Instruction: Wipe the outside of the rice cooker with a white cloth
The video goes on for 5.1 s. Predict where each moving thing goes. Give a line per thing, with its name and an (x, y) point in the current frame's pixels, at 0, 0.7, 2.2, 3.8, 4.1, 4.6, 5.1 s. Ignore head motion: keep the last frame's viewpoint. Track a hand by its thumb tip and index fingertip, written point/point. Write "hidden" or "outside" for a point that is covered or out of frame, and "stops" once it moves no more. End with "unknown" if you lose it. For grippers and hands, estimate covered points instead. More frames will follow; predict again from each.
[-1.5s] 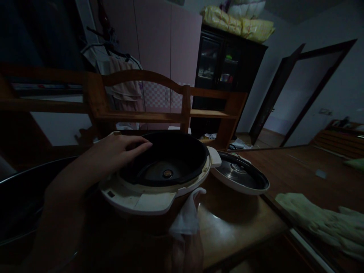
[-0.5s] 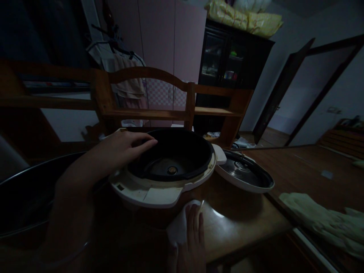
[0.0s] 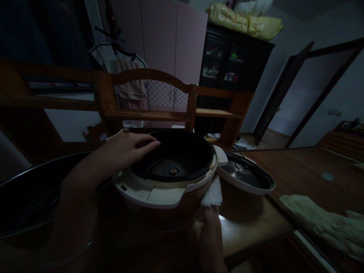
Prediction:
white cloth: (197, 211) (213, 197) (214, 198) (188, 216) (155, 229) (156, 240) (163, 244)

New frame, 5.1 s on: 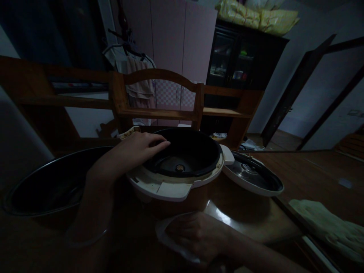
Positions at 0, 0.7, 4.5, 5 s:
white cloth: (169, 237) (196, 229) (219, 205) hidden
right hand: (182, 262)/(170, 239) (207, 250)/(192, 234) (225, 194)/(216, 186) unknown

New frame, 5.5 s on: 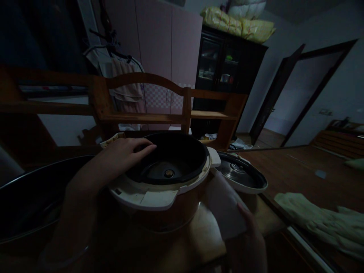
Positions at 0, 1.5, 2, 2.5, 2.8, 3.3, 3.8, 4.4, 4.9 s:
white cloth: hidden (216, 161) (215, 166) (251, 210) (232, 241) (233, 226) (226, 197) (201, 197) (185, 213)
rice cooker body with white rim: (163, 182) (169, 179) (169, 175) (165, 176) stops
left hand: (157, 147)/(155, 147) (111, 158)/(106, 148) (118, 148)/(109, 141) (116, 114)/(130, 111) (189, 135)/(178, 142) (163, 162)/(169, 154) (134, 163)/(163, 153) (141, 160)/(166, 149) (138, 160)/(163, 150)

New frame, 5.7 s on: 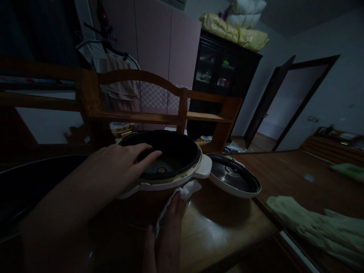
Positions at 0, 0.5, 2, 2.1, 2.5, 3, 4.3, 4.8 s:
white cloth: (176, 200) (175, 203) (182, 211) (180, 210) (178, 204) (179, 203) (186, 205) (155, 207)
right hand: (155, 225)/(176, 198) (153, 228)/(173, 202) (154, 230)/(180, 211) (155, 230)/(181, 211) (167, 215)/(181, 193) (171, 217)/(181, 194) (175, 215)/(190, 194) (134, 238)/(152, 201)

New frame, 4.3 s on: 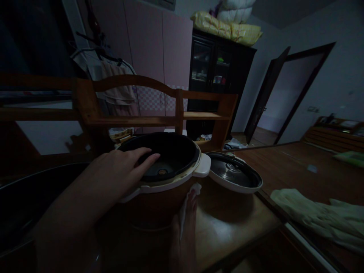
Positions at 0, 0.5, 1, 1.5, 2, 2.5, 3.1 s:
white cloth: (188, 204) (158, 208) (184, 206) (198, 195) (192, 198) (179, 207) (189, 212)
right hand: (178, 214)/(192, 193) (140, 239)/(154, 202) (172, 220)/(185, 194) (204, 193)/(202, 177) (168, 214)/(177, 190) (153, 229)/(166, 199) (165, 228)/(175, 204)

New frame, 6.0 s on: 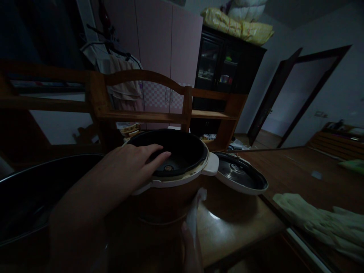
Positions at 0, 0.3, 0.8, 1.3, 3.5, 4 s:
white cloth: (195, 211) (195, 210) (195, 210) (196, 210) (197, 211) (201, 203)
right hand: (171, 229)/(179, 205) (173, 224)/(181, 202) (175, 224)/(182, 204) (175, 224)/(181, 205) (184, 216)/(185, 203) (203, 197)/(195, 191)

